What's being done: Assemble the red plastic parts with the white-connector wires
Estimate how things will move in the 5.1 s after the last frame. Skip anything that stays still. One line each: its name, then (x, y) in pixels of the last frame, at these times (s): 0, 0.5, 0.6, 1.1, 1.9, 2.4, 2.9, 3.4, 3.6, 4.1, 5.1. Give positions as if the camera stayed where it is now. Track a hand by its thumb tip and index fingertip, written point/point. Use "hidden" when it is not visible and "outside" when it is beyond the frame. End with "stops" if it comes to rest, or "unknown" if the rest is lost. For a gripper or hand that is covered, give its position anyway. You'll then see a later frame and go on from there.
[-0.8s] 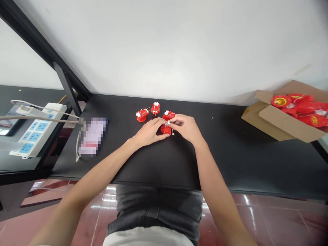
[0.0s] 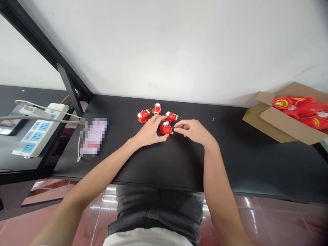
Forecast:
red plastic part: (166, 128) (163, 129) (162, 129) (160, 127) (161, 129) (161, 129) (160, 126) stops
left hand: (167, 136)/(169, 120) (168, 137)/(170, 123) (168, 136)/(170, 124) (168, 129)/(169, 124) (168, 133)/(166, 130) (168, 135)/(168, 126) (166, 129)/(167, 122) (166, 129)/(167, 123) (166, 129)/(167, 123) (162, 127)/(164, 117) (166, 130)/(167, 122)
right hand: (174, 130)/(174, 130) (170, 130)/(170, 132) (169, 130)/(169, 132) (169, 130)/(168, 134) (164, 126)/(158, 128) (167, 126)/(163, 127) (169, 130)/(166, 132) (168, 130)/(166, 133) (167, 129)/(166, 130) (192, 107)/(189, 110) (169, 127)/(167, 127)

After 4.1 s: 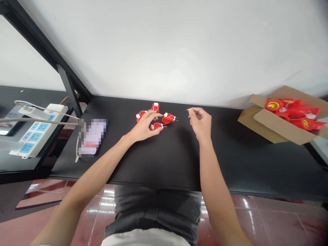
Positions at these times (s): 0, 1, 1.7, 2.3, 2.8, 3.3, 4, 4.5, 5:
left hand: (160, 128)/(163, 118) (164, 131)/(165, 123) (162, 124)/(164, 125) (161, 126)/(164, 129) (162, 125)/(163, 129) (162, 122)/(163, 127) (154, 129)/(162, 123) (160, 134)/(162, 129) (157, 132)/(155, 126)
right hand: (189, 109)/(186, 112) (167, 128)/(165, 128) (164, 129)/(163, 131) (162, 130)/(162, 132) (163, 129)/(161, 132) (163, 125)/(160, 129) (160, 125)/(157, 124) (165, 129)/(164, 132) (164, 125)/(162, 123)

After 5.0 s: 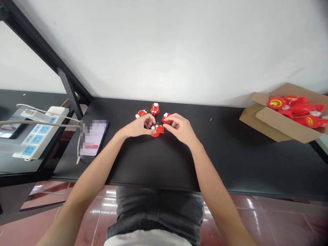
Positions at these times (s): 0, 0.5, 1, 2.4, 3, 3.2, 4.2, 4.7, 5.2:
red plastic part: (157, 131) (161, 129) (161, 129) (160, 129) (161, 127) (155, 119) (152, 117) stops
red plastic part: (167, 118) (167, 118) (167, 118) (170, 118) (178, 116) (168, 126) (159, 130) stops
wire with white connector: (153, 127) (157, 127) (158, 126) (136, 110) stops
wire with white connector: hidden hidden hidden (167, 114) (176, 111) (164, 125) hidden hidden hidden
left hand: (157, 133)/(155, 126) (161, 129)/(159, 127) (161, 127)/(159, 127) (134, 106)/(133, 105) (161, 131)/(161, 125) (156, 122)/(155, 117) (166, 132)/(165, 130) (166, 132)/(165, 130) (164, 128)/(165, 131)
right hand: (164, 126)/(163, 124) (162, 132)/(160, 128) (162, 132)/(160, 129) (173, 120)/(172, 117) (182, 117)/(180, 114) (171, 129)/(169, 123) (165, 130)/(164, 133) (165, 128)/(164, 133) (162, 126)/(158, 126)

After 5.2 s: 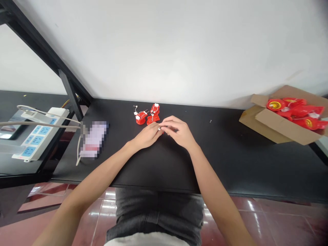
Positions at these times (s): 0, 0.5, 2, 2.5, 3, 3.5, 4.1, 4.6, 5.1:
red plastic part: (159, 132) (159, 132) (164, 131) (163, 130) (165, 133) (164, 132) (162, 131) (178, 120) (182, 116)
wire with white connector: hidden hidden (160, 127) (160, 126) (163, 132) (162, 126) (162, 125) (163, 129) (164, 114)
left hand: (164, 129)/(166, 132) (166, 135)/(166, 131) (163, 130)/(161, 129) (160, 127)/(161, 128) (162, 133)/(166, 134) (158, 127)/(166, 127) (160, 126)/(164, 126) (160, 125)/(160, 123) (143, 118)/(144, 110)
right hand: (162, 128)/(158, 127) (164, 130)/(163, 131) (164, 133)/(164, 130) (165, 131)/(163, 129) (166, 133)/(164, 130) (167, 129)/(163, 127) (164, 129)/(162, 127) (177, 121)/(178, 117) unknown

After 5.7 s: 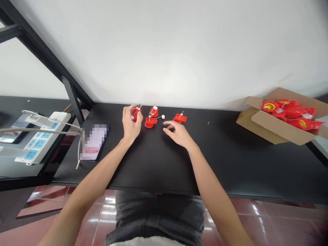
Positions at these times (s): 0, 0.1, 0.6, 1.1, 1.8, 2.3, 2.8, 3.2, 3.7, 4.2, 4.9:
red plastic part: (136, 114) (138, 118) (159, 136) (156, 138) (157, 136) (156, 137) (158, 135) (158, 136) (159, 135) (161, 133) (170, 123)
wire with white connector: hidden hidden hidden hidden (154, 136) (154, 136) (153, 134) (154, 134) (157, 131) (159, 129) (152, 128)
left hand: (139, 113)/(137, 106) (141, 115)/(140, 108) (162, 137)/(165, 126) (160, 129)/(164, 134) (159, 128)/(164, 129) (157, 131)/(163, 132) (161, 139)/(163, 133) (159, 139)/(161, 129) (160, 134)/(157, 134) (159, 130)/(158, 132) (152, 123)/(146, 115)
right hand: (163, 130)/(162, 125) (163, 128)/(162, 126) (162, 132)/(162, 132) (163, 131)/(161, 135) (162, 129)/(161, 130) (161, 131)/(157, 130) (164, 131)/(164, 133) (165, 126)/(164, 125) (160, 138)/(160, 133) (162, 135)/(160, 132) (173, 124)/(177, 116)

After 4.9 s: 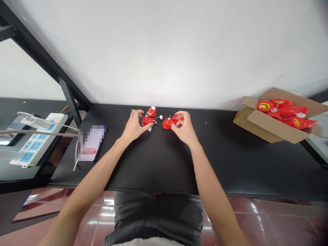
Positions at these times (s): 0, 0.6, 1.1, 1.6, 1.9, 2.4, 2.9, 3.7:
red plastic part: (148, 121) (135, 115) stops
red plastic part: (151, 112) (151, 112) (151, 109) (149, 109) (151, 112) (152, 111) (150, 120) (148, 128)
left hand: (150, 124)/(144, 116) (136, 117)/(131, 107) (148, 121)/(148, 108) (146, 121)/(148, 113) (146, 120)/(147, 115) (148, 122)/(149, 116) (146, 118)/(145, 119) (150, 127)/(153, 126)
right hand: (171, 125)/(175, 116) (175, 121)/(172, 127) (151, 139)/(145, 130) (157, 134)/(153, 128) (157, 133)/(153, 127) (156, 134)/(150, 125) (157, 132)/(152, 125) (154, 135)/(153, 131)

